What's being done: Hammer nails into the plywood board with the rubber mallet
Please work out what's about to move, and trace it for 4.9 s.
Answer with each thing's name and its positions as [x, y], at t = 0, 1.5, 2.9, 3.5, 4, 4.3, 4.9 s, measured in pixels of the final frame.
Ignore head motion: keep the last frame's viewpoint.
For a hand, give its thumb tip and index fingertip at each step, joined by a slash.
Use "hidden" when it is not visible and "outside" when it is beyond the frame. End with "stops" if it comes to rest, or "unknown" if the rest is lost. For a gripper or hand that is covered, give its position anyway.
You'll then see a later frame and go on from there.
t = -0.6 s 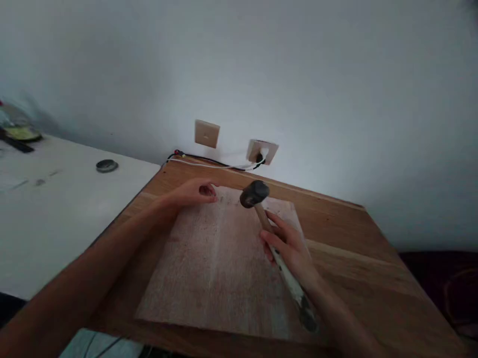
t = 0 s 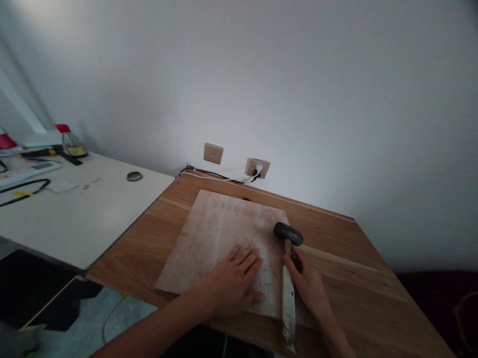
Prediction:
rubber mallet with black head and white handle: [288, 278] [223, 258] stops
plywood board: [230, 249] [184, 231] stops
left hand: [264, 300]/[264, 264] [138, 204]/[132, 191] [158, 206]/[159, 195] [149, 195]/[145, 185] [166, 204]/[166, 191] [134, 203]/[123, 194] [154, 213]/[160, 199]
right hand: [284, 254]/[283, 247] [227, 236]/[231, 227] stops

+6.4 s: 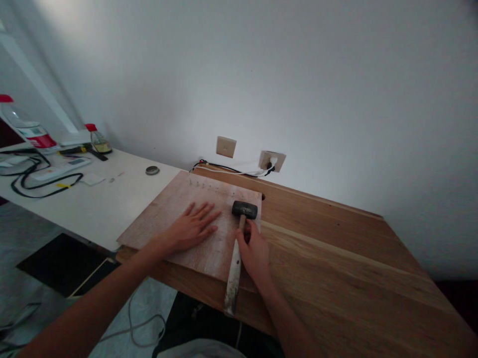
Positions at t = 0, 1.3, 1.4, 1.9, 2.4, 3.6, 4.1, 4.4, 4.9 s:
rubber mallet with black head and white handle: [238, 250] [242, 254] [251, 256] [316, 286] [312, 279] [340, 278] [430, 308] [405, 299] [312, 268]
plywood board: [199, 222] [202, 224] [208, 227] [257, 246] [256, 244] [295, 256] [359, 275] [343, 268] [275, 247]
left hand: [212, 227]/[218, 212] [210, 224]/[207, 207] [216, 227]/[213, 210] [278, 263]/[272, 237] [241, 200]/[243, 195] [265, 214]/[263, 191] [338, 270]/[331, 258] [313, 262]/[305, 255] [257, 221]/[251, 215]
right hand: [240, 230]/[243, 221] [243, 231]/[246, 222] [251, 234]/[253, 225] [308, 253]/[311, 246] [315, 252]/[308, 244] [352, 259]/[345, 247] [444, 303]/[437, 291] [401, 294]/[408, 282] [313, 264]/[312, 254]

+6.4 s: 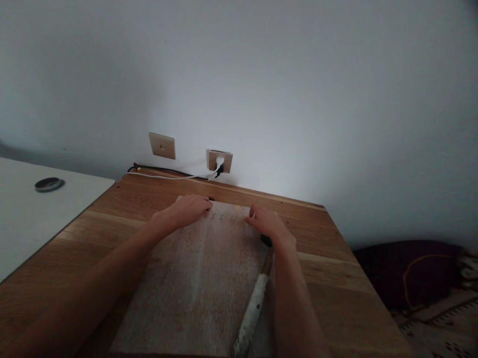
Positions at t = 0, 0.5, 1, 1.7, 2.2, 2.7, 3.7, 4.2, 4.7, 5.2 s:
bunch of small metal nails: hidden [200, 192] hidden hidden hidden hidden [216, 229] [222, 240] [223, 261] [223, 261]
left hand: [206, 210]/[206, 216] [203, 186]/[204, 189] [215, 216]/[214, 215] [216, 205]/[213, 213] [222, 214]/[224, 212] [224, 209]/[221, 213] [219, 237]/[211, 241] [218, 249]/[219, 253] [223, 243]/[228, 230] [204, 338]/[207, 316]
right hand: [246, 219]/[250, 218] [253, 219]/[249, 217] [244, 218]/[242, 219] [235, 217]/[231, 220] [237, 211]/[234, 211] [240, 206]/[236, 207] [227, 206]/[219, 201] [225, 210]/[218, 201] [243, 205]/[234, 191] [275, 294]/[270, 274]

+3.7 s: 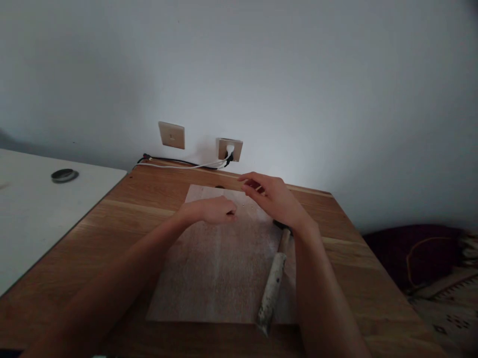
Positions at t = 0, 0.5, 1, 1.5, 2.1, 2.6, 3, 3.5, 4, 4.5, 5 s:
rubber mallet with black head and white handle: [279, 264] [279, 264] [279, 264] [279, 264] [279, 264] [279, 264] [279, 264] [279, 264] [297, 274] [311, 258] [307, 228]
plywood board: [231, 249] [231, 249] [231, 249] [235, 252] [215, 245] [167, 236] [168, 236] [221, 255] [240, 258] [245, 256] [245, 256]
bunch of small metal nails: [231, 213] [237, 223] [239, 241] stops
left hand: [235, 219]/[227, 224] [234, 230]/[236, 233] [246, 219]/[249, 207] [229, 307]/[230, 289] [179, 291]/[186, 269] [102, 285]/[121, 258] [114, 272]/[119, 241] [201, 316]/[204, 272] [218, 279]/[221, 251] [215, 277]/[219, 252] [227, 222]/[230, 227]
right hand: [245, 186]/[236, 183] [243, 190]/[234, 183] [265, 182]/[254, 168] [293, 269]/[286, 252] [266, 287]/[266, 263] [215, 288]/[215, 257] [218, 282]/[216, 259] [289, 277]/[287, 266] [293, 265]/[294, 245] [300, 252]/[300, 233] [300, 220]/[294, 213]

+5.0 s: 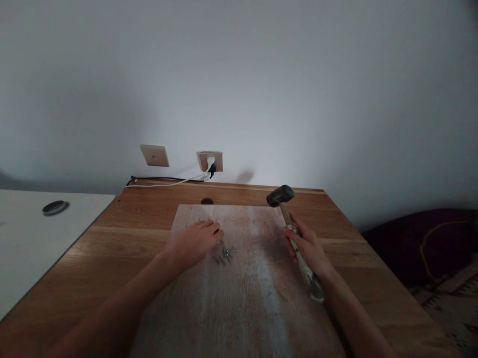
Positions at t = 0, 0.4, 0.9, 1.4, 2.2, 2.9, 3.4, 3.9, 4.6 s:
rubber mallet with black head and white handle: [292, 234] [296, 240] [288, 246] [291, 245] [298, 244] [308, 251] [301, 258] [297, 259] [303, 248]
small metal nail: hidden [220, 233] [202, 213] [246, 212] [272, 218] [268, 217] stops
left hand: [213, 236]/[218, 240] [214, 235]/[219, 234] [196, 219]/[201, 218] [243, 215]/[247, 215] [266, 223]/[275, 222] [266, 223]/[271, 212] stops
right hand: [282, 227]/[279, 219] [284, 230]/[281, 225] [276, 235]/[276, 222] [279, 234]/[277, 229] [286, 234]/[286, 231] [297, 233]/[296, 234] [287, 240]/[288, 240] [280, 235]/[280, 239] [285, 220]/[284, 224]

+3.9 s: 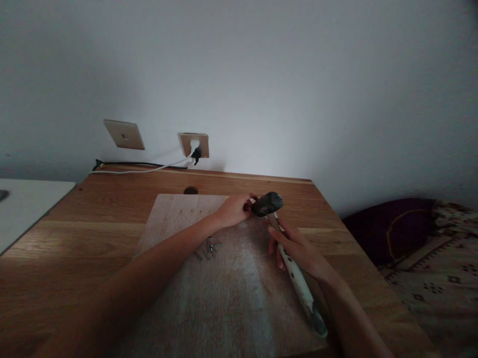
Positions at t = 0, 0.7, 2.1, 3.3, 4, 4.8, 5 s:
rubber mallet with black head and white handle: [285, 253] [293, 242] [288, 247] [288, 243] [279, 239] [272, 249] [271, 252]
left hand: [250, 212]/[259, 202] [252, 214]/[258, 205] [201, 245]/[207, 241] [241, 211]/[250, 210] [240, 213]/[247, 214] [238, 212]/[250, 197] [228, 223]/[230, 219]
right hand: [268, 227]/[267, 230] [273, 211]/[272, 215] [271, 216]/[268, 219] [274, 208]/[268, 209] [267, 203]/[263, 206] [254, 217]/[254, 224] [253, 216]/[254, 222]

